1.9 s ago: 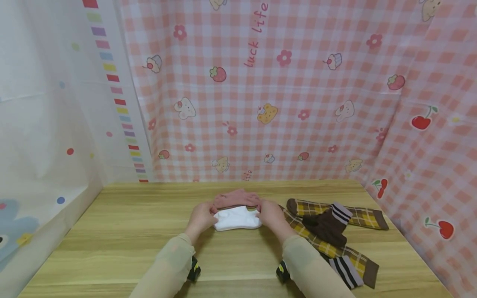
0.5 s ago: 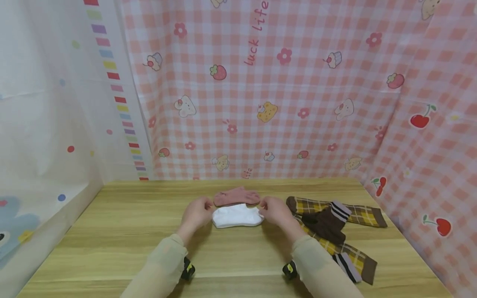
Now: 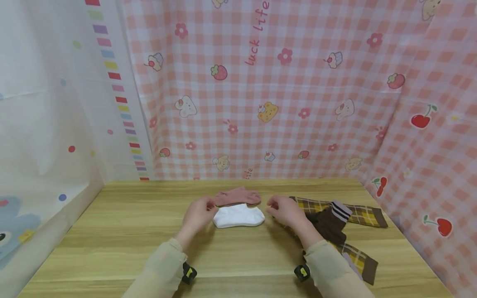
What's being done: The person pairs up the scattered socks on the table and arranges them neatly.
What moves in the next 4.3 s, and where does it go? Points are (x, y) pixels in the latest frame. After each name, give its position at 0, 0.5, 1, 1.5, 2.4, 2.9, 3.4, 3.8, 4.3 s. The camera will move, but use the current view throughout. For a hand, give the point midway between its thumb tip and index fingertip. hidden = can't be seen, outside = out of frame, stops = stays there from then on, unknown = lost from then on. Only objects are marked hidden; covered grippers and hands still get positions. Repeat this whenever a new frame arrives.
left hand: (216, 204) (226, 206) (243, 204) (247, 212) (266, 218) (272, 220) (284, 221) (294, 220) (301, 221)
right hand: (265, 205) (272, 206) (282, 206) (293, 210) (323, 219) (338, 218) (340, 211) (339, 206) (339, 201)

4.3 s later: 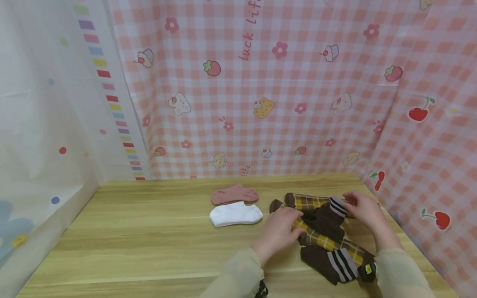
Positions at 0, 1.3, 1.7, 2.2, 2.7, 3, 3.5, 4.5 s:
left hand: (299, 218) (305, 210) (306, 211) (306, 214) (304, 218) (303, 220) (300, 222) (297, 209)

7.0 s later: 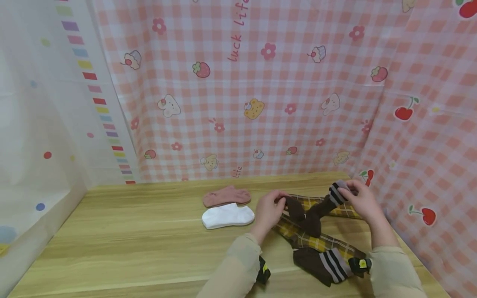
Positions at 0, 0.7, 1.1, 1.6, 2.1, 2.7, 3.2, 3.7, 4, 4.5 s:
brown sock with striped cuff: (312, 218) (311, 210) (311, 207) (309, 206) (301, 207) (291, 209) (279, 212) (264, 217) (257, 221) (245, 229)
left hand: (284, 194) (271, 190) (267, 191) (264, 193) (253, 194) (243, 194) (233, 196) (217, 199) (211, 202) (202, 211)
right hand: (334, 185) (345, 179) (348, 180) (348, 183) (341, 185) (334, 188) (324, 192) (310, 198) (303, 202) (292, 210)

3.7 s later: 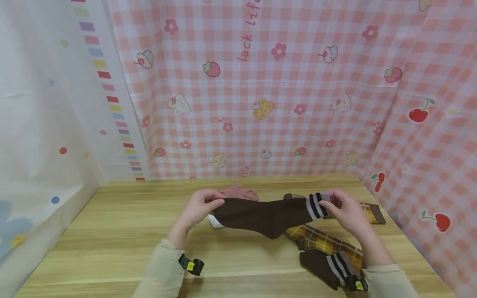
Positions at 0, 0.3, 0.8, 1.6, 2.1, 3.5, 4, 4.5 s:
brown sock with striped cuff: (271, 217) (264, 221) (252, 229) (240, 243) stops
left hand: (225, 198) (218, 201) (210, 209) (202, 220) (200, 224) (199, 231) stops
right hand: (318, 199) (311, 203) (300, 211) (286, 221) (282, 225) stops

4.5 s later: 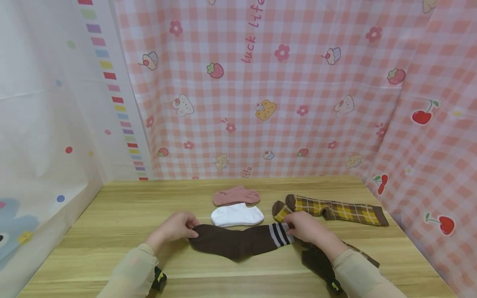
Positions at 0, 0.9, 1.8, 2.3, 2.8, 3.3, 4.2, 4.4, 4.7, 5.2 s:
brown sock with striped cuff: (320, 265) (320, 265) (320, 265) (320, 265) (320, 265) (325, 266) (319, 238) (317, 237) (308, 236) (296, 233)
left hand: (199, 229) (193, 221) (204, 221) (212, 225) (224, 230) (238, 234) (249, 235) stops
right hand: (282, 227) (294, 219) (320, 237) (329, 250) (331, 254) (330, 248) (326, 206) (320, 204) (318, 201) (314, 204)

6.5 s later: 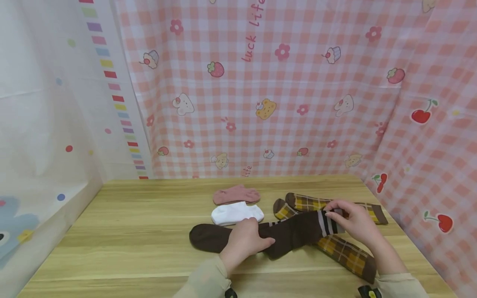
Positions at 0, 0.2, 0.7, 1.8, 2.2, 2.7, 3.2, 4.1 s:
brown sock with striped cuff: (299, 230) (299, 230) (300, 231) (297, 227) (292, 225) (282, 223) (271, 222) (251, 229)
left hand: (264, 232) (265, 235) (262, 236) (255, 220) (245, 212) (236, 205) (225, 202) (203, 205)
right hand: (320, 210) (321, 210) (322, 212) (330, 208) (329, 207) (322, 206) (312, 205) (292, 211)

